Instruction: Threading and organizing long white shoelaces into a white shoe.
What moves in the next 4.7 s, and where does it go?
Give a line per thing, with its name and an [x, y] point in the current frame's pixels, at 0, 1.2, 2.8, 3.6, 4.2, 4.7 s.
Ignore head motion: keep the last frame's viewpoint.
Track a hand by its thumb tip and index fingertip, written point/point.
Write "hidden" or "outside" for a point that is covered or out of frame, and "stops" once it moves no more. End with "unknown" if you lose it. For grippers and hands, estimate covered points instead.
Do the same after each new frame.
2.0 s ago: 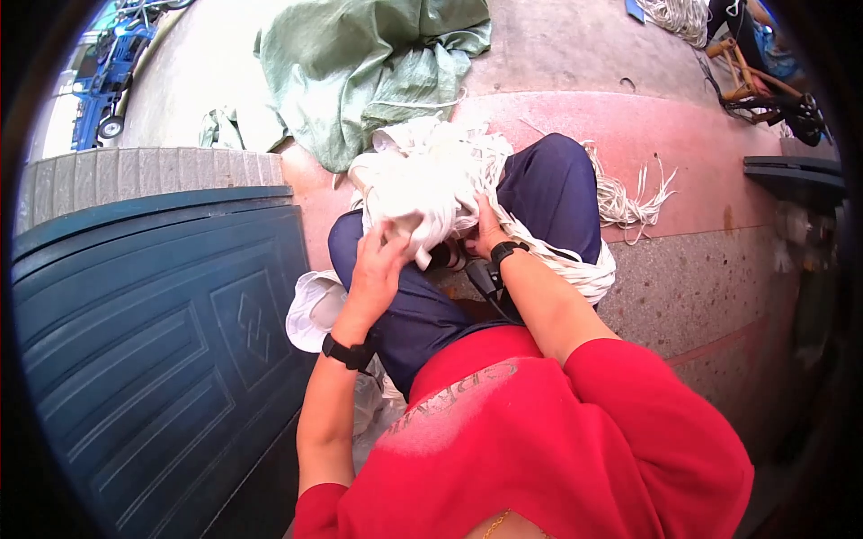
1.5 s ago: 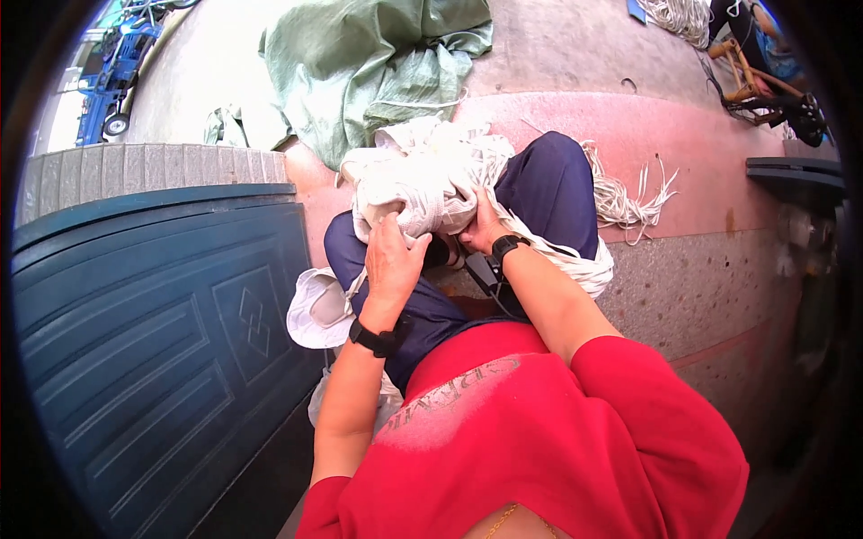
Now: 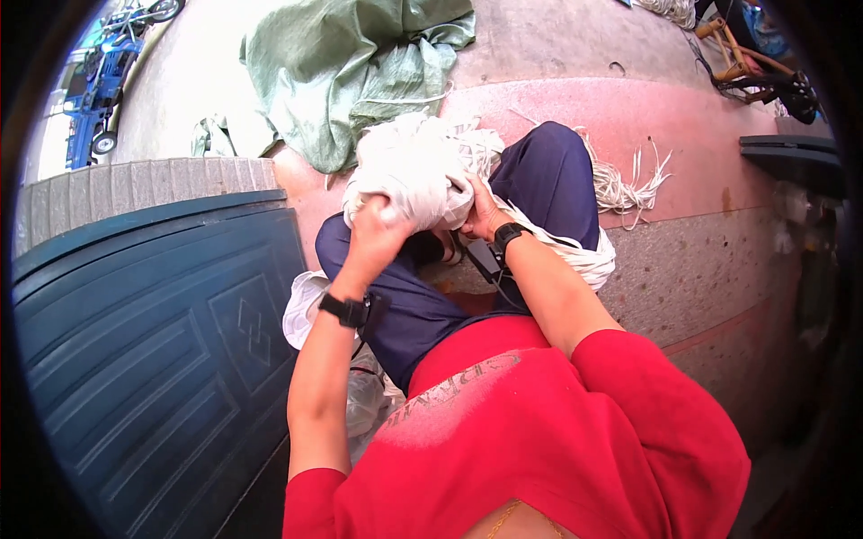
white shoe upper: [409, 178] [412, 207] [424, 228] [430, 288] stops
long white shoelace: hidden hidden [515, 257] [477, 199] [483, 194] [502, 208]
left hand: [409, 227]/[400, 203] [444, 261]/[444, 251] [413, 254]/[406, 243] [467, 193]/[472, 198] [427, 235]/[430, 244] [401, 214]/[411, 236]
right hand: [465, 168]/[441, 188] [439, 225]/[456, 210] [532, 258]/[533, 251] [484, 216]/[487, 224] [560, 158]/[548, 131] [415, 243]/[421, 252]

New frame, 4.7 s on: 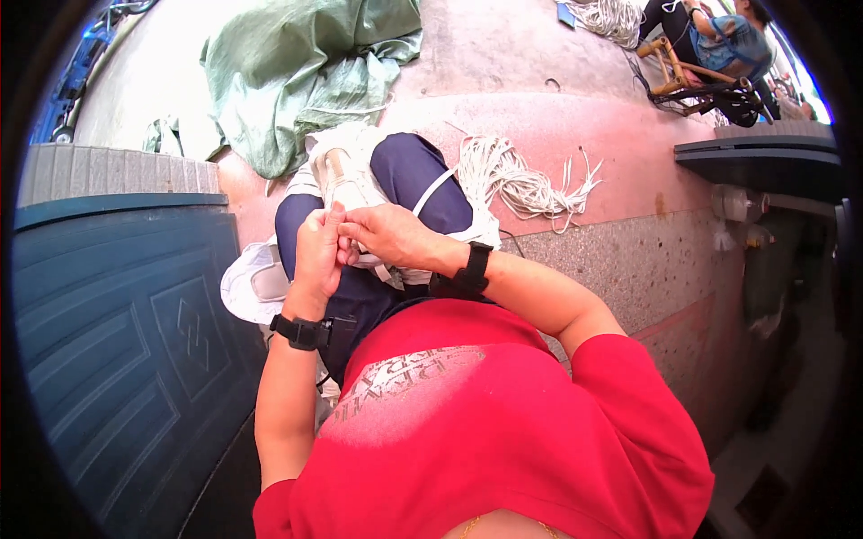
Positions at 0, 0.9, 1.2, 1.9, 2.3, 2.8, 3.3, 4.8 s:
white shoe upper: [348, 186] [360, 214] stops
long white shoelace: [429, 193] [347, 180] [347, 181] [343, 181] [343, 180] [343, 187] [371, 196] [352, 181]
left hand: [336, 198]/[344, 221] [348, 201]/[333, 186] [348, 203]/[334, 187] [332, 192]/[331, 183] [343, 191]/[337, 187] [96, 398]/[101, 403] [110, 504]/[105, 505] [348, 184]/[351, 179]
right hand: [347, 223]/[353, 236] [365, 179]/[368, 180] [362, 178]/[367, 176] [355, 183]/[356, 178] [351, 175]/[347, 171] [535, 145]/[533, 145] [770, 169]/[771, 153] [371, 175]/[372, 174]

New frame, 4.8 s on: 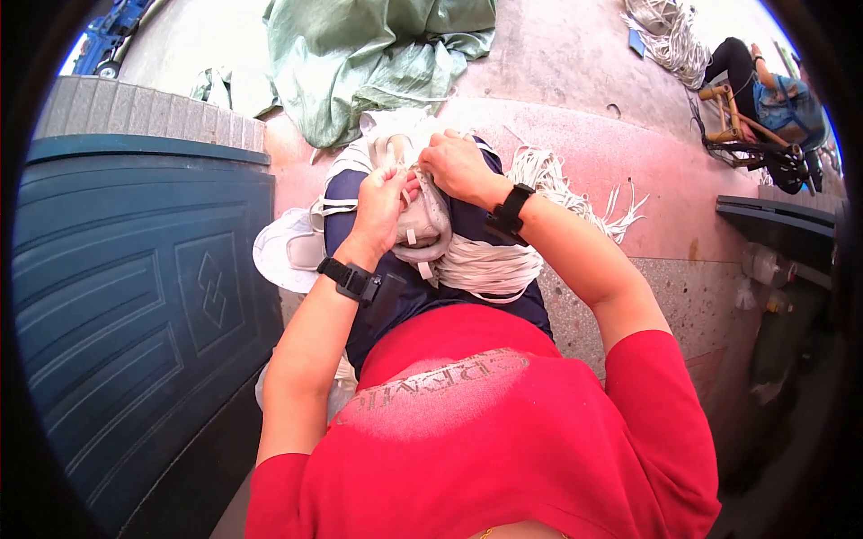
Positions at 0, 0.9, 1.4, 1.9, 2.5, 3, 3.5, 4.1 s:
long white shoelace: [409, 170] [411, 174] [398, 180] [406, 177] [419, 175] [415, 180] [387, 165] [400, 166]
left hand: [404, 173]/[408, 168] [409, 180]/[403, 178] [413, 199]/[403, 203] [317, 236]/[317, 215] [412, 153]/[410, 154] [389, 167]/[388, 168] [376, 177]/[372, 177] [388, 173]/[380, 174]
right hand: [429, 168]/[430, 167] [431, 182]/[436, 172] [431, 197]/[421, 182] [765, 259]/[763, 256] [428, 190]/[444, 196] [537, 154]/[532, 158] [399, 166]/[412, 161] [406, 154]/[416, 161]

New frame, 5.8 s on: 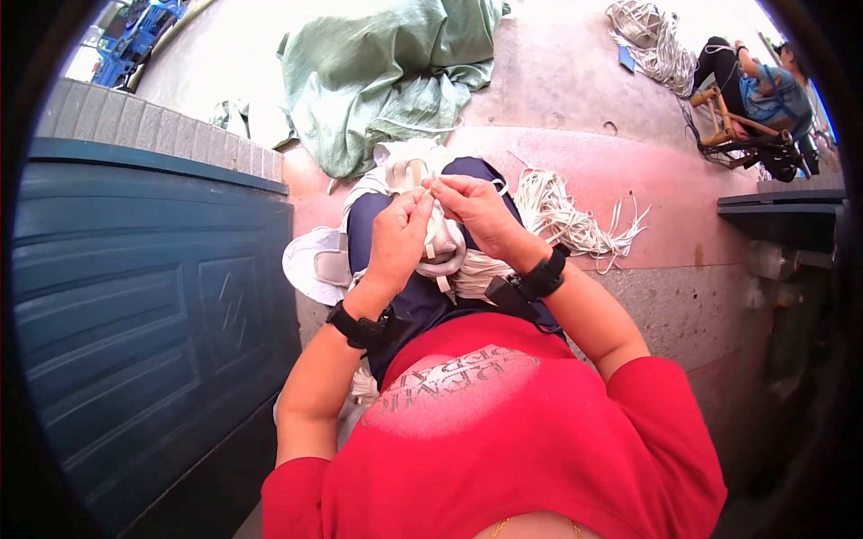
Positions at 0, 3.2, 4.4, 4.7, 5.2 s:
long white shoelace: [423, 186] [430, 204] [418, 196] stops
left hand: [427, 197]/[433, 196] [147, 230]/[143, 241] [393, 205]/[389, 209] [404, 202]/[394, 201] [402, 214]/[402, 210]
right hand: [437, 185]/[425, 189] [648, 101]/[639, 93] [447, 196]/[451, 194] [446, 202]/[454, 200] [452, 207]/[454, 206]

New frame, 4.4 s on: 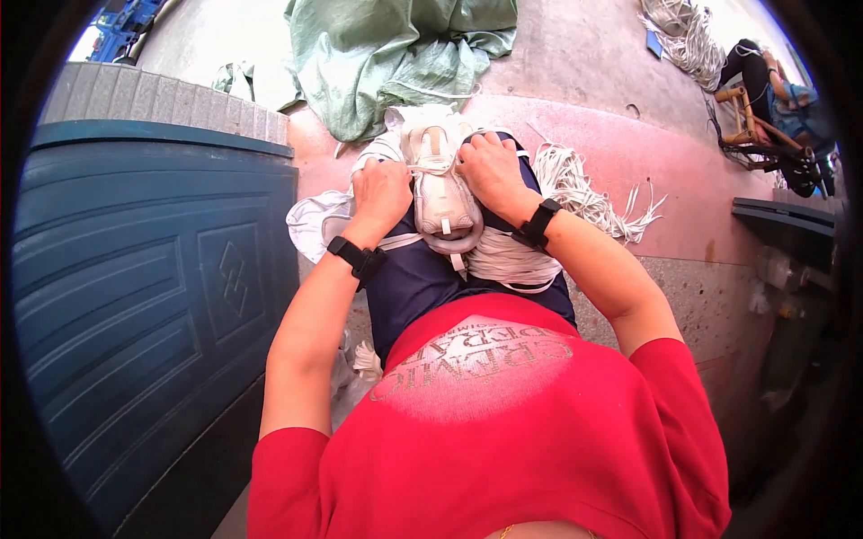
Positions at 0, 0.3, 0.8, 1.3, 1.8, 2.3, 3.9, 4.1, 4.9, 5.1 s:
long white shoelace: [433, 167] [437, 165] [439, 167] [450, 167] [451, 165] hidden [453, 162] [450, 180] [440, 171] [437, 171]
left hand: [406, 175]/[401, 178] [417, 172]/[407, 170] [415, 185]/[415, 180] [441, 162]/[435, 157] [451, 138]/[447, 135] [413, 157]/[417, 144] [414, 109]/[425, 120] [111, 159]/[107, 179] [413, 175]/[406, 184] [410, 184]/[396, 190]
right hand: [464, 168]/[468, 166] [463, 175]/[471, 173] [468, 181]/[470, 179] [464, 178]/[459, 175] [490, 131]/[484, 128] unknown

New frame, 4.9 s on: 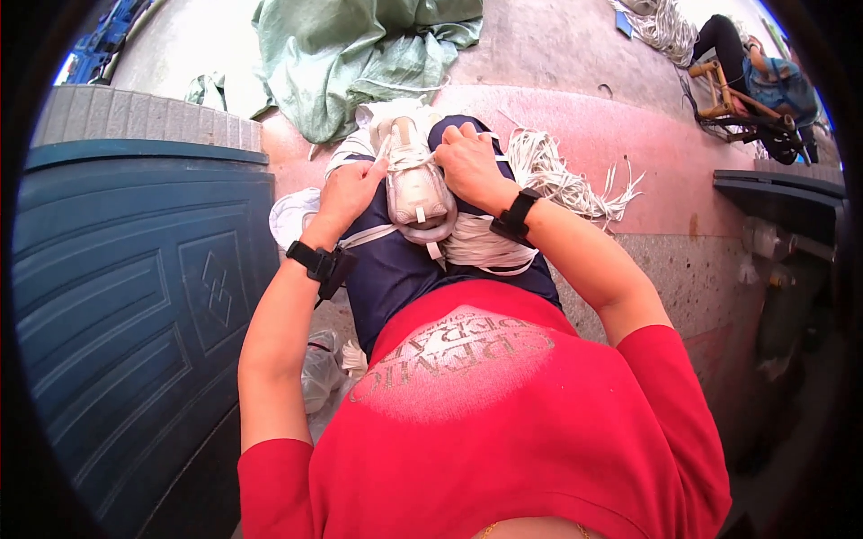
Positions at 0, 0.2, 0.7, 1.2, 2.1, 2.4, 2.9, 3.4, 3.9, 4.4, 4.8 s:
long white shoelace: [410, 162] [408, 162] [406, 163] [405, 162] [411, 164] [429, 155] [412, 153] [437, 164] [417, 162] [423, 160] [412, 158]
left hand: [383, 168]/[378, 177] [381, 177]/[368, 184] [375, 178]/[373, 181] [375, 174]/[371, 180] [394, 181]/[389, 180] [413, 165]/[415, 157] [418, 124]/[412, 118] [398, 162]/[397, 153] [387, 150]/[389, 146] [406, 162]/[406, 154] [392, 147]/[392, 151]
right hand: [448, 163]/[445, 163] [438, 167]/[436, 166] [437, 162]/[442, 161] [436, 164]/[442, 163] [439, 171]/[446, 169] [442, 166]/[440, 165] [441, 132]/[440, 134] unknown

